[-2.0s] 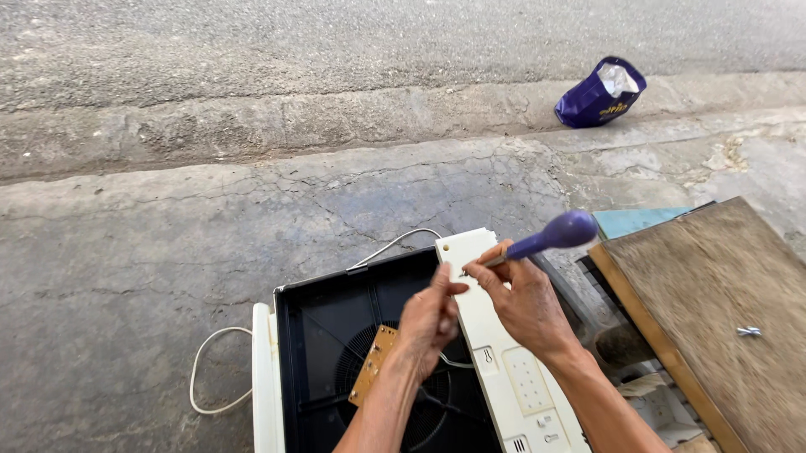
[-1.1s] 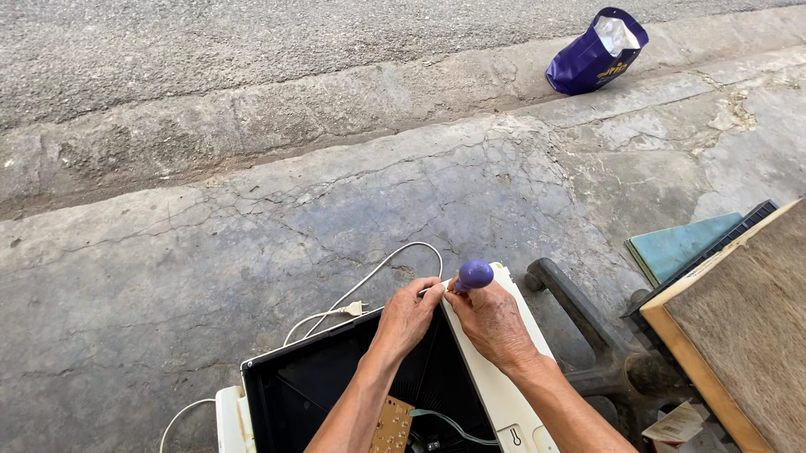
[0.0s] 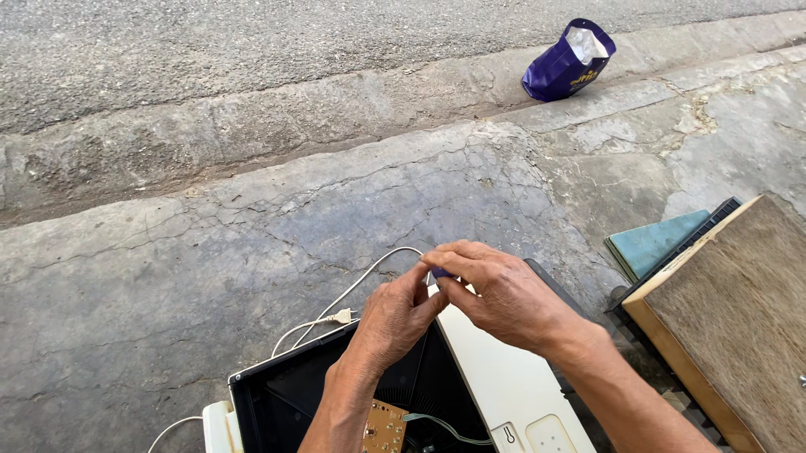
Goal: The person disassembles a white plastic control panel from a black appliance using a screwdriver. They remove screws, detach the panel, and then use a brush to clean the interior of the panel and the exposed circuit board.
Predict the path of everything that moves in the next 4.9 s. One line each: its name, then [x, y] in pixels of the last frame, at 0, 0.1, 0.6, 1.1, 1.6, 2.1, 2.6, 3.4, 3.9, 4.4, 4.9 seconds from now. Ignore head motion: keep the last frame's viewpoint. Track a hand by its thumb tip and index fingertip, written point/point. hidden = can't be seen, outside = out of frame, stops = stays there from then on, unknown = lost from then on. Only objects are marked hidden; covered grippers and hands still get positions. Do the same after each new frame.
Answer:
left hand: [450, 290]/[438, 283] [450, 304]/[438, 282] [455, 309]/[445, 280] [441, 304]/[431, 311] [436, 303]/[437, 296] [439, 299]/[440, 290] [441, 300]/[443, 292] [439, 298]/[441, 292] [439, 299]/[441, 293] [432, 304]/[438, 292] [399, 308]/[402, 302]
right hand: [440, 284]/[419, 267] [433, 285]/[427, 265] [430, 286]/[448, 288] [429, 305]/[436, 292] [434, 302]/[432, 283] [437, 301]/[435, 282] [438, 299]/[434, 276] [438, 297]/[431, 272] [437, 297]/[426, 268] [439, 291]/[428, 260] [442, 288]/[429, 253]

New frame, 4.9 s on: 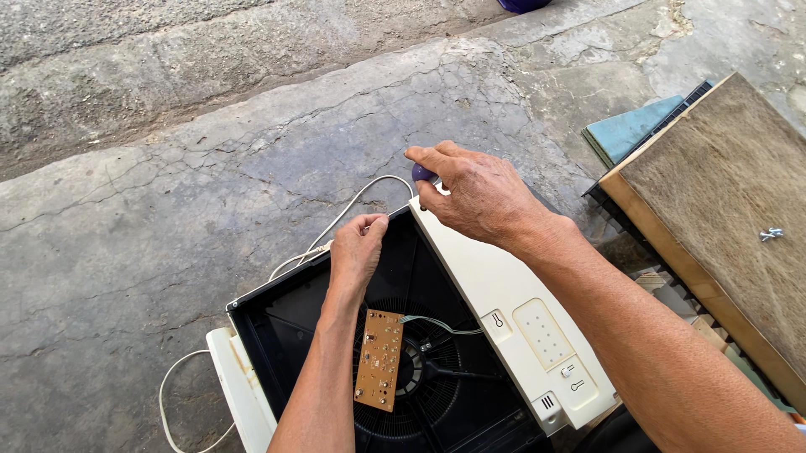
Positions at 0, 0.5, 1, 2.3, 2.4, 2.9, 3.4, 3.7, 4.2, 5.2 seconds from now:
purple-handled screwdriver: [423, 177] [424, 175] [429, 174] [427, 170] [431, 169] [431, 171] [425, 178] hidden hidden [442, 171]
left hand: [384, 222]/[386, 218] [385, 237]/[389, 223] [400, 222]/[406, 218] [429, 205]/[422, 205] [430, 209]/[425, 206] [433, 203]/[424, 209] [429, 207]/[417, 216] [422, 208]/[413, 219] [437, 225]/[412, 200] [440, 223]/[414, 199]
right hand: [423, 185]/[406, 153] [425, 181]/[412, 151] [416, 174]/[416, 154] [419, 172]/[427, 163] [422, 171]/[428, 163] [406, 171]/[436, 171] [409, 174]/[434, 166] [411, 198]/[417, 173] [413, 173]/[425, 173] [445, 179]/[438, 167]

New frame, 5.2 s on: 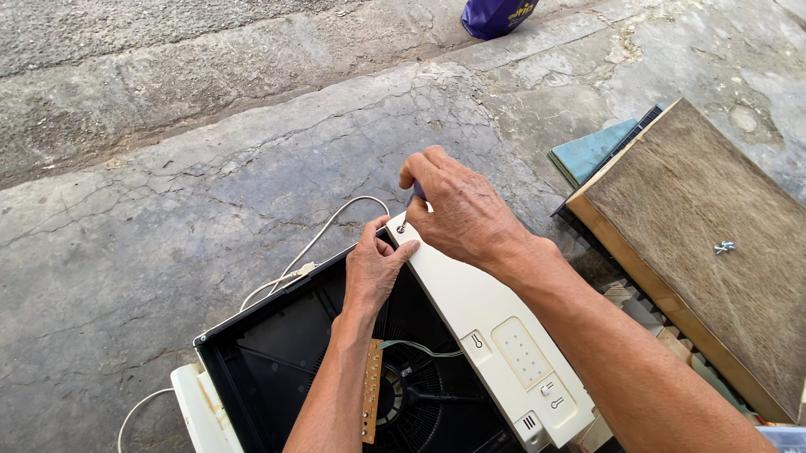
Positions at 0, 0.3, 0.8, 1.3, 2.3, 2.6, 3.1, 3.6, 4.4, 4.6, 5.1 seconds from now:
purple-handled screwdriver: [417, 196] [426, 202] [433, 215] [447, 389] outside outside outside outside outside outside outside
small silver screw: [401, 229] [399, 235] [335, 265] [320, 321] outside stops
left hand: [416, 245]/[389, 221] [414, 241]/[402, 221] [333, 249]/[345, 241] [277, 397]/[287, 382] outside/[505, 411] outside/[506, 430] outside/[503, 437] outside/[497, 445] outside/[507, 433] outside/[506, 433] outside/[516, 437]
right hand: [420, 204]/[412, 192] [429, 206]/[424, 195] [443, 215]/[439, 202] [457, 385]/[443, 364] outside/[591, 430] outside/[585, 442] outside outside outside/[563, 444] outside/[572, 451] outside

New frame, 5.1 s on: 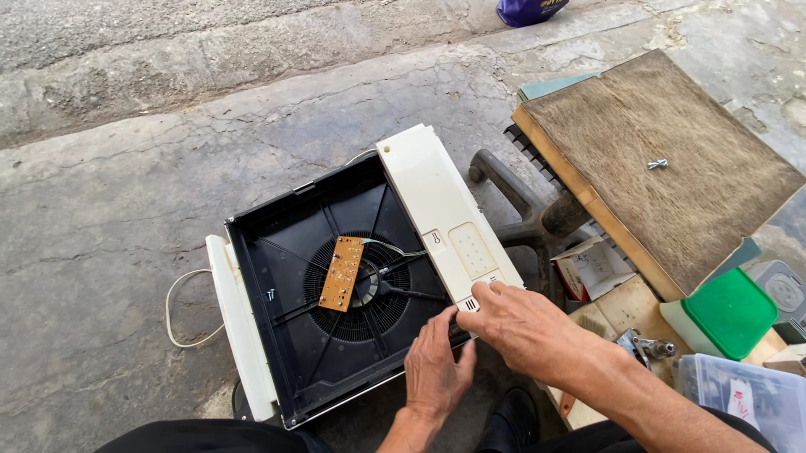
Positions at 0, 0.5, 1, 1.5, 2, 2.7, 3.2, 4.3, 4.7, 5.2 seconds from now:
purple-handled screwdriver: [483, 320] [486, 321] [489, 316] [488, 322] [480, 326] [477, 321] [471, 319] [532, 302] [570, 304] [556, 300]
left hand: [468, 347]/[459, 317] [482, 328]/[488, 318] [489, 327]/[485, 316] [485, 324]/[489, 319] [469, 325]/[473, 329] [482, 324]/[478, 326] [470, 325]/[467, 325] [477, 335]/[468, 311] [475, 310]/[433, 284] [469, 309]/[454, 287]
right hand: [502, 328]/[472, 325] [453, 333]/[486, 311] [501, 346]/[478, 349] [488, 345]/[461, 327] [472, 341]/[461, 313] [475, 325]/[462, 299] [469, 329]/[458, 294] [518, 304]/[524, 288] [568, 302]/[575, 288] [553, 302]/[554, 286]

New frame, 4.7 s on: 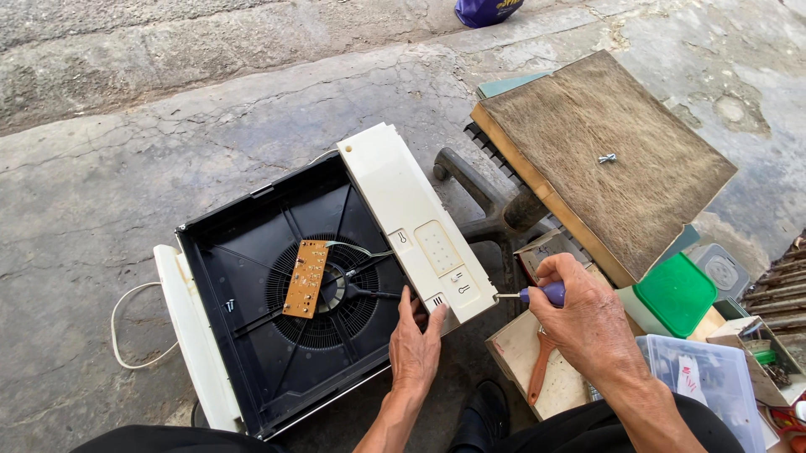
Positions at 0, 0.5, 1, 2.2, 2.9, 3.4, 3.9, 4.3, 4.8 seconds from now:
purple-handled screwdriver: [535, 296] [522, 293] [507, 294] hidden [511, 289] [511, 289] [511, 289] [511, 290] [502, 286]
left hand: [445, 307]/[403, 284] [439, 307]/[424, 285] [437, 305]/[424, 282] [443, 315]/[408, 289] [496, 296]/[501, 292] [494, 299]/[490, 307] [493, 299]/[498, 305] [496, 300]/[502, 299] [492, 300]/[497, 298]
right hand: [533, 294]/[539, 280] [519, 294]/[519, 279] [515, 292]/[498, 290] [491, 287]/[519, 286] [497, 288]/[507, 270] [499, 283]/[513, 275] [510, 285]/[508, 283] [508, 282]/[509, 269] [505, 281]/[509, 272]

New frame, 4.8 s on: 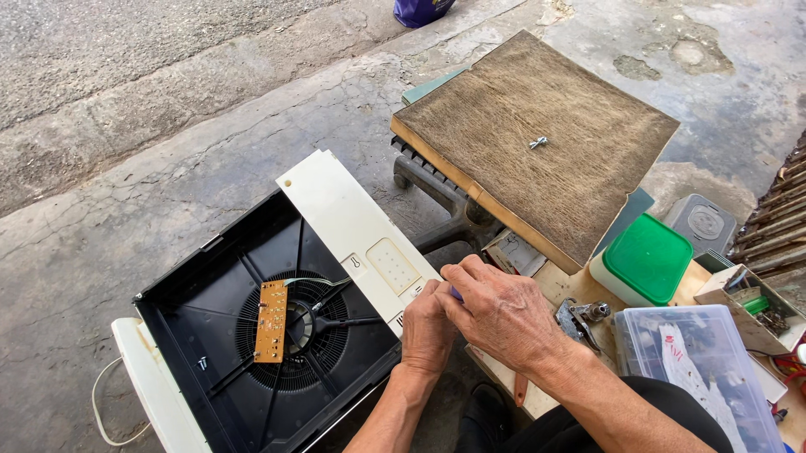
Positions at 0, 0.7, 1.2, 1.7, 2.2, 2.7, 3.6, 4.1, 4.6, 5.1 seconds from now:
purple-handled screwdriver: [455, 293] [459, 296] [464, 293] [469, 289] [482, 286] [494, 274] [464, 285] [484, 293] [511, 283] [595, 154]
small silver screw: hidden hidden hidden hidden hidden [412, 326] [186, 343] stops
left hand: [455, 306]/[458, 304] [458, 309]/[461, 306] [463, 303]/[456, 302] [407, 263]/[332, 264] [433, 254]/[346, 255] [417, 306]/[413, 279] [244, 332]/[224, 326] [435, 270]/[354, 270] [438, 271]/[350, 266] [425, 279]/[335, 279]
right hand: [448, 291]/[452, 280] [457, 299]/[449, 277] [449, 298]/[446, 280] [462, 293]/[461, 284] [475, 291]/[470, 283] [502, 269]/[497, 258] [464, 264]/[464, 260] [486, 273]/[480, 270] [515, 261]/[512, 258] [584, 180]/[588, 161]

